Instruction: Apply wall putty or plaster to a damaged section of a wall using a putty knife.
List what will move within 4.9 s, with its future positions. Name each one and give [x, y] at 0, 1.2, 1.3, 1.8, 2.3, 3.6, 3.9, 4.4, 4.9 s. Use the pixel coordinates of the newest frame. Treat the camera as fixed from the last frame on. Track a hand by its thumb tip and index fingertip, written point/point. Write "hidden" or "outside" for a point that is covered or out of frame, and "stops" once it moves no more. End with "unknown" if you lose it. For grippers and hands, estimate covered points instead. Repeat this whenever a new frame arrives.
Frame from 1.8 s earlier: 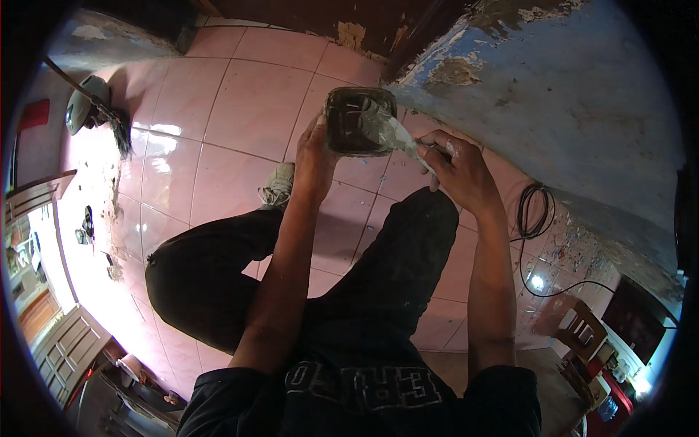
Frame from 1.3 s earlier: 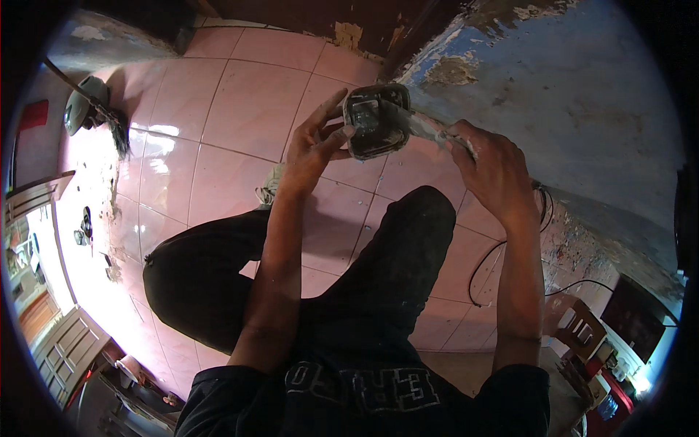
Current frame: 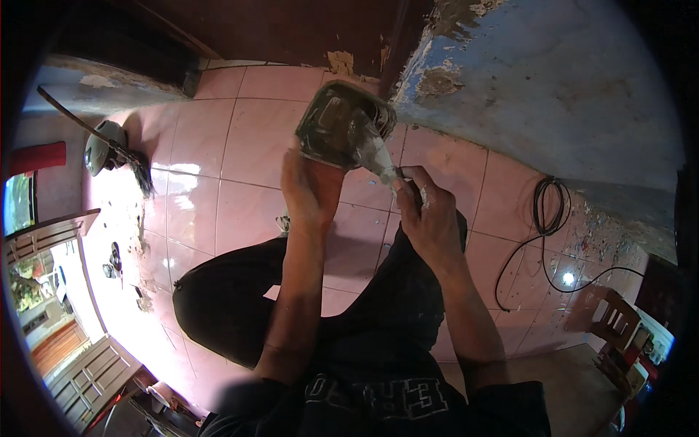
square plastic putty container: [343, 125] [328, 128] [332, 131] [348, 139] [342, 135] [361, 154] [342, 155] [347, 167] [350, 167]
putty knife: [379, 160] [422, 156] [421, 146] [405, 161] [404, 157] [399, 184] [414, 190] [513, 83] [509, 40]
left hand: [297, 135]/[323, 108] [286, 134]/[323, 113] [288, 131]/[328, 112] [302, 134]/[335, 124] [297, 126]/[327, 123] [336, 137]/[352, 143] [314, 139]/[334, 138] [319, 152]/[335, 151] [320, 154]/[337, 154]
right hand: [396, 187]/[399, 176] [440, 185]/[429, 181] [441, 178]/[437, 164] [444, 190]/[426, 172] [440, 173]/[426, 166] [426, 195]/[426, 193] [446, 197]/[438, 208] [541, 117]/[539, 88] [546, 79]/[521, 47]

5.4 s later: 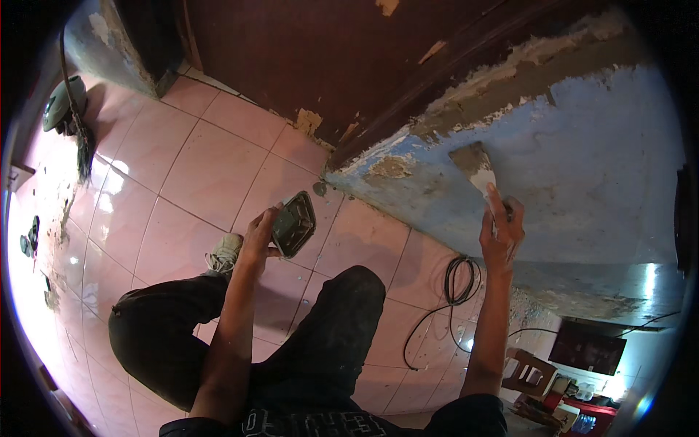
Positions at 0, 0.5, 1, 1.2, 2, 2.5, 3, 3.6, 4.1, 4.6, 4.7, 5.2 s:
putty knife: [483, 179] [456, 142] [470, 157] [482, 177] [448, 172] [433, 154] [453, 176] [450, 175] [453, 172] [418, 166] [415, 162] [403, 164]
left hand: [274, 206]/[284, 212] [279, 208]/[289, 214] [283, 207]/[290, 213] [280, 208]/[288, 214] [277, 211]/[288, 213] [282, 211]/[291, 216] stops
right hand: [491, 208]/[489, 184] [468, 182]/[461, 154] [478, 199]/[478, 171] [485, 213]/[486, 187] [463, 205]/[455, 183] [441, 198]/[437, 167] [455, 219]/[458, 187] [457, 214]/[456, 186] [463, 212]/[458, 185] [430, 209]/[426, 179] [428, 207]/[425, 176] [402, 215]/[411, 177]

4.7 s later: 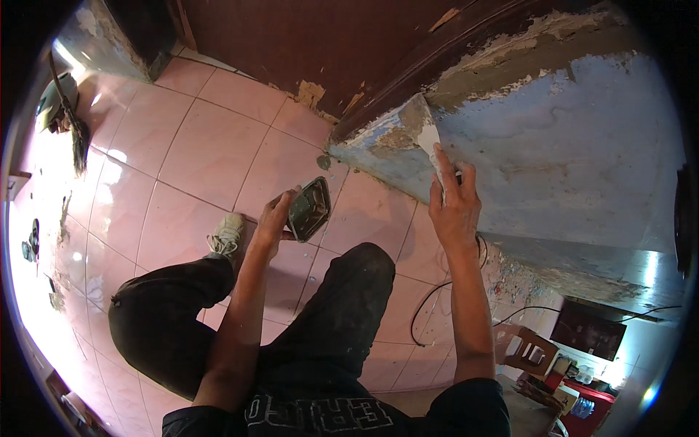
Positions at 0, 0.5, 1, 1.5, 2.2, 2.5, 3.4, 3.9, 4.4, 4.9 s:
putty knife: [427, 134] [415, 136] [400, 145] [443, 133] [442, 144] [472, 138] [481, 153] [468, 128] [470, 138] [539, 135]
right hand: [440, 181]/[437, 149] [413, 189]/[424, 149] [408, 194]/[415, 157] [463, 165]/[464, 137] [467, 177]/[465, 148] [490, 172]/[493, 145] [491, 182]/[498, 162] [486, 165]/[489, 136] [500, 171]/[504, 145] [555, 176]/[561, 149]

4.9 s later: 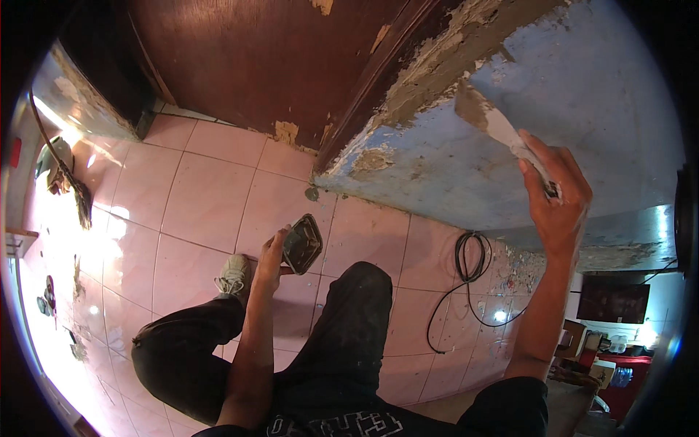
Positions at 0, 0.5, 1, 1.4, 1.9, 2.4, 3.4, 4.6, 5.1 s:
square plastic putty container: [301, 244] [300, 246] [300, 252] [303, 250] [304, 249] [306, 249] [307, 251] [306, 252] [310, 224]
putty knife: [499, 127] [465, 151] [467, 132] [476, 174] [414, 168] [425, 165] [459, 144] [447, 136] [391, 213]
left hand: [284, 227]/[294, 229] [281, 228]/[291, 233] [284, 235]/[291, 238] [287, 233]/[293, 235] [287, 233]/[295, 235] [291, 232]/[299, 236] [291, 234]/[300, 238] [290, 235]/[299, 239] [272, 213]/[296, 209]
right hand: [525, 164]/[524, 135] [484, 178]/[488, 158] [480, 157]/[488, 140] [473, 204]/[484, 187] [407, 199]/[415, 180] [413, 198]/[428, 175] [489, 169]/[486, 143] [477, 162]/[475, 140] [423, 230]/[417, 209]

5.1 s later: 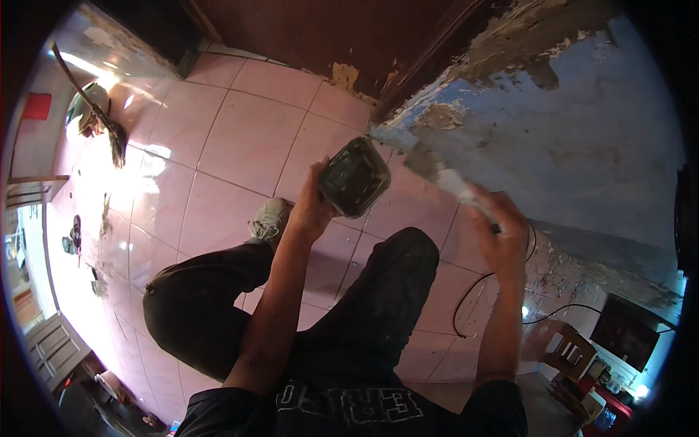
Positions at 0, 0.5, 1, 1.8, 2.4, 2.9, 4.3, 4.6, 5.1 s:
square plastic putty container: [354, 177] [353, 175] [353, 168] [342, 171] [338, 171] [335, 175] stops
putty knife: [448, 179] [378, 193] [376, 204] [543, 133] [569, 133] [520, 113] [545, 128] [546, 117] [554, 127]
left hand: [313, 159]/[340, 158] [327, 158]/[345, 160] [328, 157]/[343, 155] [303, 163]/[328, 157] [300, 161]/[326, 158] [300, 161]/[325, 160] [301, 165]/[327, 165] stops
right hand: [479, 205]/[478, 180] [417, 221]/[397, 200] [398, 228]/[394, 206] [575, 166]/[573, 166] [595, 163]/[591, 162] [537, 155]/[533, 154] [561, 161]/[555, 157] [569, 154]/[564, 151] [574, 165]/[570, 162]

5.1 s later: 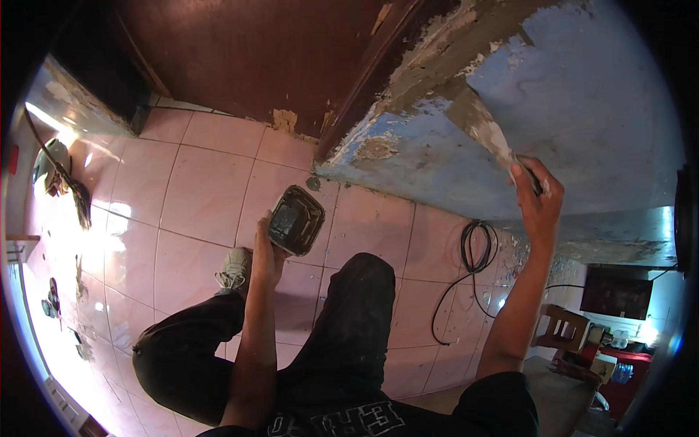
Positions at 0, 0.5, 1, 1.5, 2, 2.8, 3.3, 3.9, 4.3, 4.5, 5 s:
putty knife: [489, 134] [470, 133] [456, 122] [491, 177] [431, 140] [420, 134] [413, 134] [385, 169] [428, 139] [429, 121] [450, 137]
right hand: [514, 166]/[511, 164] [493, 161]/[490, 159] [477, 144]/[473, 143] [500, 209]/[493, 201] [412, 179]/[432, 163] [389, 172]/[411, 150] [382, 173]/[405, 150] [372, 205]/[387, 181] [440, 173]/[444, 149] [446, 150]/[444, 126] [462, 172]/[464, 145]

